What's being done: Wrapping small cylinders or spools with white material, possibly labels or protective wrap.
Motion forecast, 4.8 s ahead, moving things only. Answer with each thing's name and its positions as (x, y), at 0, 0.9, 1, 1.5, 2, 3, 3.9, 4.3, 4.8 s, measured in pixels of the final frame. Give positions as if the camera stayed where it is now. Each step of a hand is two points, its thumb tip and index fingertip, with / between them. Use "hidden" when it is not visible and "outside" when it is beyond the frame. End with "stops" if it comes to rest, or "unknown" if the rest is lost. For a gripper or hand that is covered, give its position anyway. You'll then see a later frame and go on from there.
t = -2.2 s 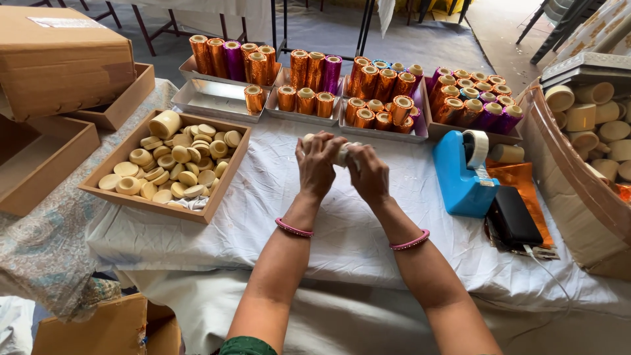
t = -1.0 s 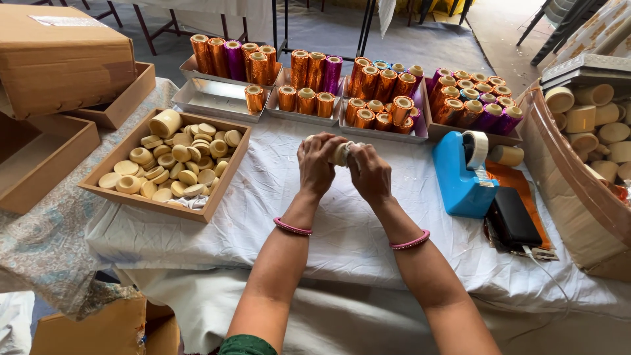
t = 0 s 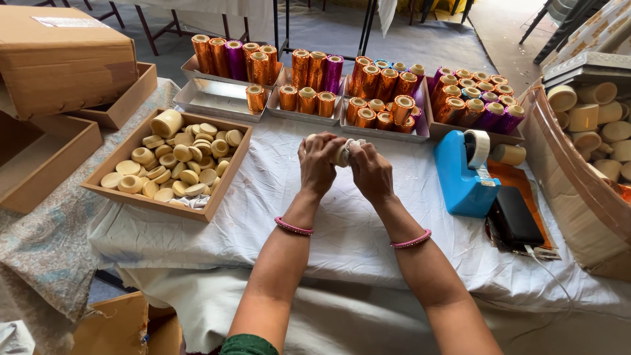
small white cloth: (353, 147) (343, 159) (350, 152) (346, 154) (343, 158) (345, 155) stops
right hand: (349, 155)/(353, 147) (341, 163)/(345, 156) (350, 157)/(355, 150) (343, 162)/(346, 155) (342, 165)/(344, 159) (345, 160)/(350, 153) (347, 158)/(353, 154) (352, 157)/(356, 151) (346, 159)/(351, 149)

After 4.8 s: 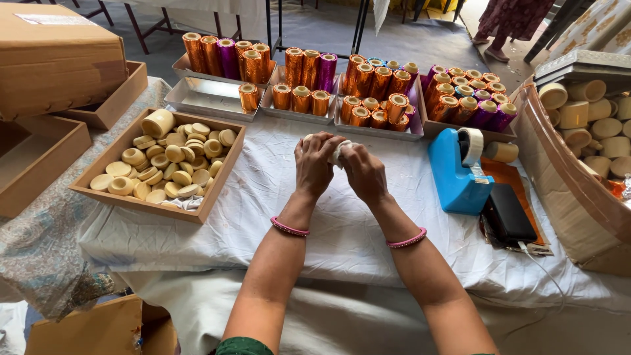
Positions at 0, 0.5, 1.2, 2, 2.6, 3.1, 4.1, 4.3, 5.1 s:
pale wooden cylinder: (326, 147) (309, 138) (322, 146) (320, 146) (320, 146) (321, 143) (326, 149) (329, 143) (316, 139)
small white cloth: (341, 151) (337, 145) (349, 149) (347, 144) (345, 143) (349, 146) (352, 143) (355, 155) (342, 145)
left hand: (334, 151)/(341, 138) (318, 134)/(306, 129) (316, 134)/(320, 133) (318, 135)/(314, 133) (320, 138)/(313, 134) (319, 138)/(313, 133) (321, 138)/(313, 131) (323, 140)/(311, 132) (315, 136)/(304, 131)
right hand: (340, 157)/(344, 148) (340, 160)/(326, 151) (344, 159)/(348, 144) (343, 156)/(342, 144) (343, 157)/(337, 145) (344, 157)/(345, 143) (352, 156)/(347, 143) (347, 158)/(351, 142) (340, 161)/(335, 149)

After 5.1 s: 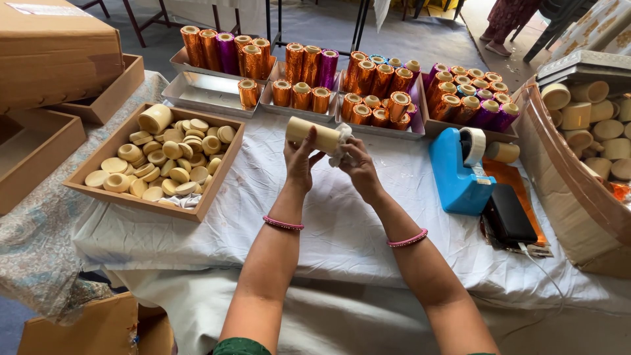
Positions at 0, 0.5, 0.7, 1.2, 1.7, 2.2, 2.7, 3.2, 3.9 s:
pale wooden cylinder: (315, 136) (330, 141) (327, 142) (326, 143) (326, 141) (330, 143) (329, 139) (321, 139) (335, 148)
small white cloth: (341, 143) (352, 132) (352, 135) (349, 138) (347, 138) (356, 136) (354, 136) (339, 135) (357, 130)
left hand: (315, 133)/(303, 128) (342, 154)/(336, 127) (338, 152)/(336, 129) (338, 154)/(338, 131) (335, 149)/(337, 129) (339, 151)/(343, 131) (338, 150)/(326, 123) (329, 149)/(323, 125) (343, 158)/(338, 134)
right hand: (339, 159)/(334, 147) (348, 148)/(347, 139) (348, 148)/(348, 142) (343, 152)/(344, 147) (344, 151)/(346, 145) (352, 148)/(353, 142) (351, 149)/(351, 140) (339, 154)/(331, 145) (353, 149)/(351, 133)

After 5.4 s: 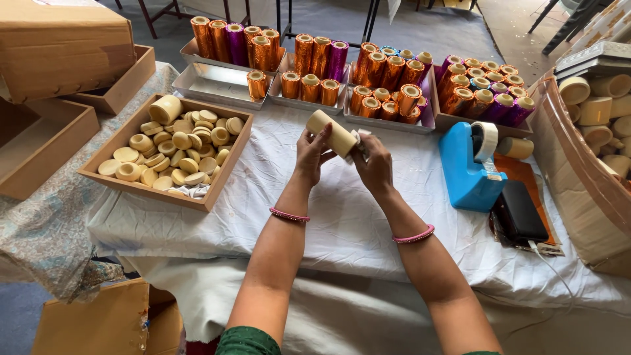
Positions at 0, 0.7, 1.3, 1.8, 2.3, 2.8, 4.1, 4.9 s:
small white cloth: (358, 146) (348, 157) (352, 149) (351, 158) (349, 150) (348, 157) (349, 138) (356, 138)
left hand: (326, 125)/(325, 123) (327, 128)/(325, 128) (328, 130)/(324, 127) (327, 128)/(318, 126) (328, 127)/(318, 128) (327, 130)/(325, 123) (340, 142)/(342, 122) (345, 146)/(351, 127)

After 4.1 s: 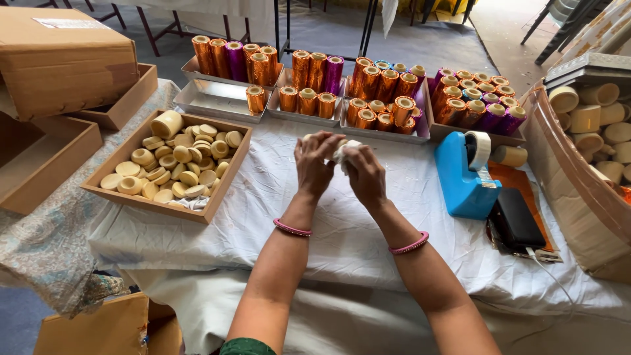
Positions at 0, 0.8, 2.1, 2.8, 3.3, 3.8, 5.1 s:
left hand: (338, 154)/(339, 135) (342, 158)/(348, 139) (344, 159)/(344, 136) (345, 159)/(350, 143) (345, 161)/(345, 138) (346, 161)/(347, 138) (327, 139)/(326, 140)
right hand: (344, 159)/(345, 150) (353, 155)/(355, 145) (349, 158)/(353, 149) (356, 151)/(360, 143) (344, 159)/(348, 150) (350, 153)/(356, 144) (349, 157)/(343, 148)

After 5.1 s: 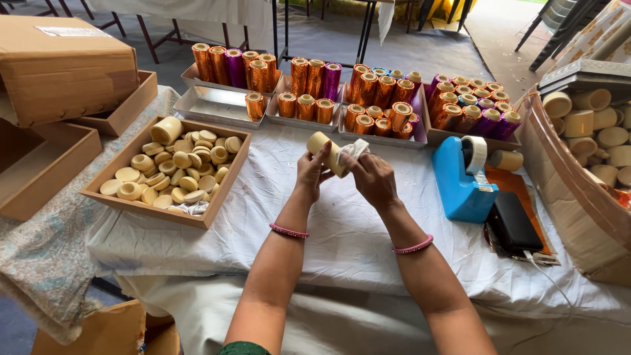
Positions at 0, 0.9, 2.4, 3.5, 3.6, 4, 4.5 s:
pale wooden cylinder: (328, 155) (330, 150) (335, 157) (337, 159) (336, 158) (335, 159) (339, 162)
small white cloth: (354, 151) (352, 173) (348, 160) (356, 159) (349, 161) (353, 160) (356, 158)
left hand: (328, 144)/(326, 145) (334, 149)/(327, 139) (339, 159)/(338, 143) (340, 162)/(345, 147) (343, 163)/(345, 146) (342, 163)/(350, 151) (345, 165)/(349, 149)
right hand: (349, 162)/(343, 153) (349, 165)/(347, 156) (343, 168)/(344, 161) (353, 160)/(355, 152) (347, 166)/(350, 159) (351, 163)/(354, 157) (354, 162)/(358, 154)

